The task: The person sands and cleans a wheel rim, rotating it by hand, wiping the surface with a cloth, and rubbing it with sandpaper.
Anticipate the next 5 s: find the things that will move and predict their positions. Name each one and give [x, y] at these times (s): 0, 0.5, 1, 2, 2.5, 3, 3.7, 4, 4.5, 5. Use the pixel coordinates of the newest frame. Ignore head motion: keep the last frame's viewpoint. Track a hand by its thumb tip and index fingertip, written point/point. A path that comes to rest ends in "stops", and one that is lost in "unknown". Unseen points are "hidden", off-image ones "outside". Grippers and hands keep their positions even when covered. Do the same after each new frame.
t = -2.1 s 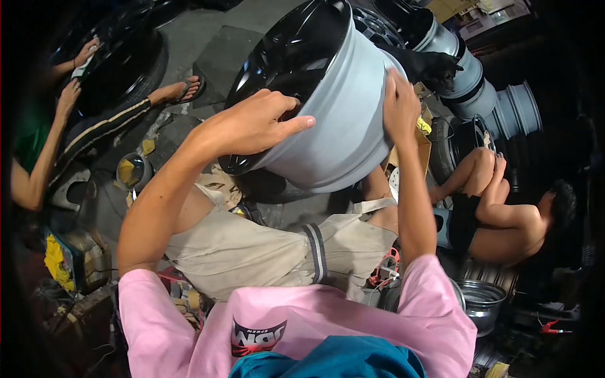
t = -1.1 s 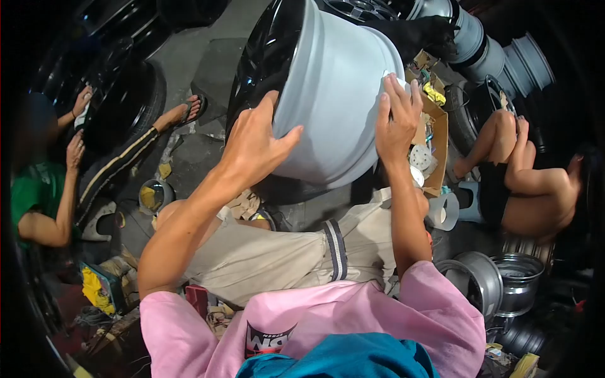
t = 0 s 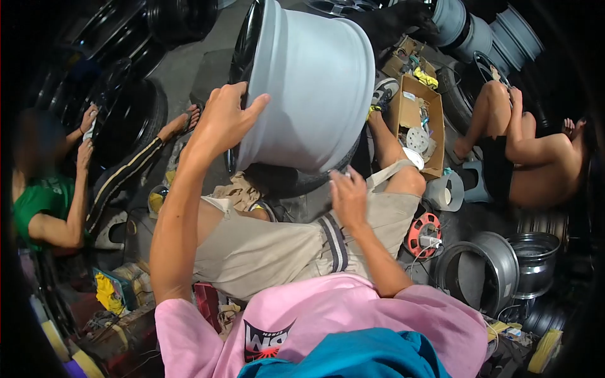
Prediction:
grey and black wheel rim: [302, 87] [306, 79] [320, 77] [312, 72] [287, 64] [272, 69] stops
white-backed sandpaper piece: [346, 176] [321, 181] [293, 187] [326, 143] [294, 104] [291, 98] [294, 85] [292, 96] stops
left hand: [263, 98]/[247, 104] [256, 96]/[241, 109] [284, 118]/[278, 100] [296, 131]/[272, 92] [216, 40]/[226, 52] [253, 70]/[238, 95] [261, 78]/[237, 103] stops
right hand: [333, 185]/[333, 175] [300, 92]/[295, 72] [292, 204]/[287, 191] [322, 147]/[324, 138] [297, 111]/[285, 89] [303, 103]/[278, 83] [306, 89]/[284, 75] [302, 97]/[278, 84] [301, 93]/[280, 83] [303, 100]/[277, 86]

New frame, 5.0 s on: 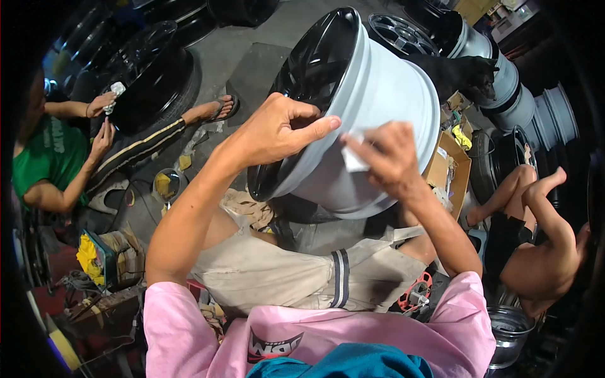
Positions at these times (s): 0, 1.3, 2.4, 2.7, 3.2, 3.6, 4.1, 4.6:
grey and black wheel rim: [345, 115] [342, 119] [343, 117] [343, 118] [351, 118] [363, 127] [378, 135] [381, 141]
white-backed sandpaper piece: [355, 153] [351, 162] [367, 135] [367, 136] [365, 139] [358, 176] [320, 197] [321, 241]
left hand: [334, 120]/[296, 138] [333, 125]/[295, 137] [333, 123]/[292, 136] [333, 124]/[291, 138] [331, 125]/[289, 138] [325, 129]/[285, 142] [316, 130]/[289, 141] [347, 202]/[336, 145]
right hand: [364, 159]/[344, 137] [357, 163]/[340, 146] [370, 140]/[359, 119] [372, 145]/[359, 120] [372, 144]/[356, 123] [361, 186]/[353, 164] [332, 202]/[326, 183] [319, 249]/[319, 236]

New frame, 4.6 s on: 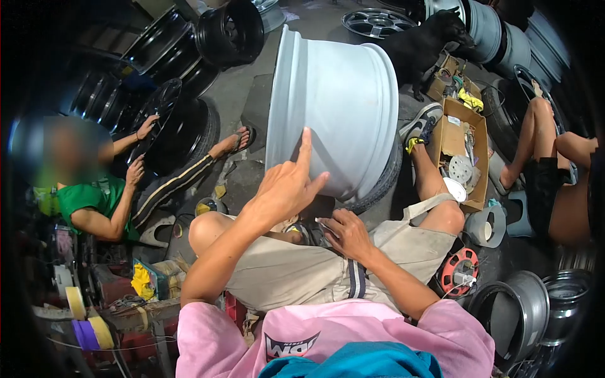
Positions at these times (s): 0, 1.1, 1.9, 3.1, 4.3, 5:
grey and black wheel rim: [330, 116] [338, 119] [318, 112] [320, 112] [327, 111] [329, 111]
white-backed sandpaper piece: [326, 225] [325, 219] [312, 129] [305, 136] [307, 117] [314, 202]
left hand: [321, 178]/[299, 134] [322, 196]/[302, 196] [274, 127]/[271, 134] [276, 124]/[253, 140] [276, 124]/[254, 139] [274, 124]/[261, 140]
right hand: [327, 233]/[321, 220] [328, 226]/[333, 223] [301, 130]/[303, 117] [300, 135]/[299, 124] [300, 114]/[299, 104] [311, 202]/[307, 192]

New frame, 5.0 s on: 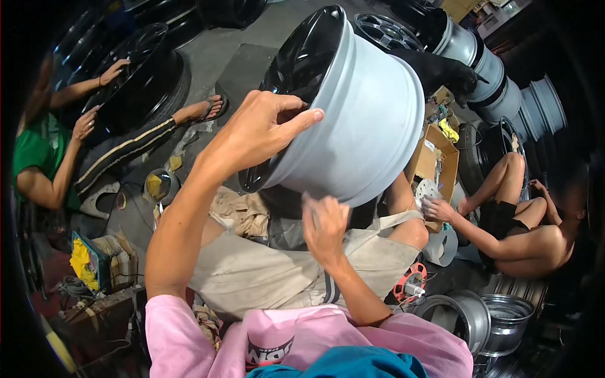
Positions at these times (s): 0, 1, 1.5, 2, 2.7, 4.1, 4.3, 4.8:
grey and black wheel rim: [334, 109] [322, 119] [312, 127] [312, 127] [312, 127] [338, 112] [335, 122] [335, 119]
white-backed sandpaper piece: [312, 208] [275, 226] hidden hidden hidden hidden hidden hidden
crumpled printed sandpaper piece: hidden hidden [178, 259] [215, 261] [195, 249] [406, 219] [412, 217] [440, 227]
left hand: [317, 118]/[286, 129] [227, 71]/[238, 83] [150, 204]/[158, 208] [226, 260]/[223, 265] [192, 248]/[195, 252] [424, 170]/[433, 161] [408, 204]/[409, 187] [396, 224]/[394, 208]
right hand: [308, 206]/[308, 196] [276, 238]/[278, 230] [279, 240]/[276, 239] [280, 242]/[277, 240] [279, 240]/[274, 236] [406, 215]/[404, 200] [411, 211]/[413, 199] [455, 227]/[444, 212]

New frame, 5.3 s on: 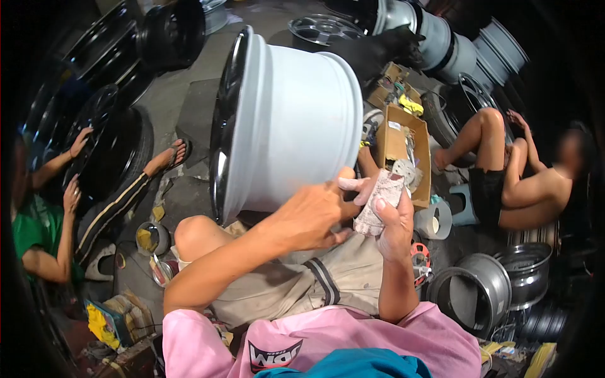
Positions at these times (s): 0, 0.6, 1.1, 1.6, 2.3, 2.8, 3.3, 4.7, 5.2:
crumpled printed sandpaper piece: [379, 202] [379, 182] [351, 136] [343, 134] [343, 119] [343, 128] [341, 131] [334, 137] [335, 121]
left hand: [340, 230]/[346, 212] [244, 77]/[239, 66] [255, 62]/[261, 86] [253, 62]/[260, 85] [258, 63]/[267, 84] [253, 65]/[262, 83] [252, 63]/[263, 78] [254, 67]/[263, 76] [257, 69]/[266, 79]
right hand: [374, 200]/[367, 186] [377, 175]/[378, 170] [346, 141]/[350, 126] [340, 140]/[344, 124] [344, 126]/[348, 112] [343, 132]/[346, 118] [341, 136]/[343, 121] [333, 140]/[335, 122] [339, 130]/[339, 114]

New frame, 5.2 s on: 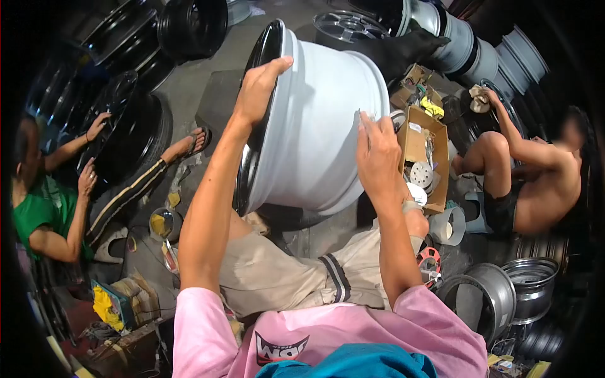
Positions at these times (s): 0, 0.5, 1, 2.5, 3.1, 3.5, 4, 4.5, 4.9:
right hand: [364, 129]/[364, 113] [361, 133]/[363, 119] [360, 139]/[362, 123] [366, 135]/[367, 121] [371, 135]/[371, 120] [375, 133]/[373, 118] [375, 133]/[373, 119] [362, 146]/[362, 131] [366, 136]/[367, 120]

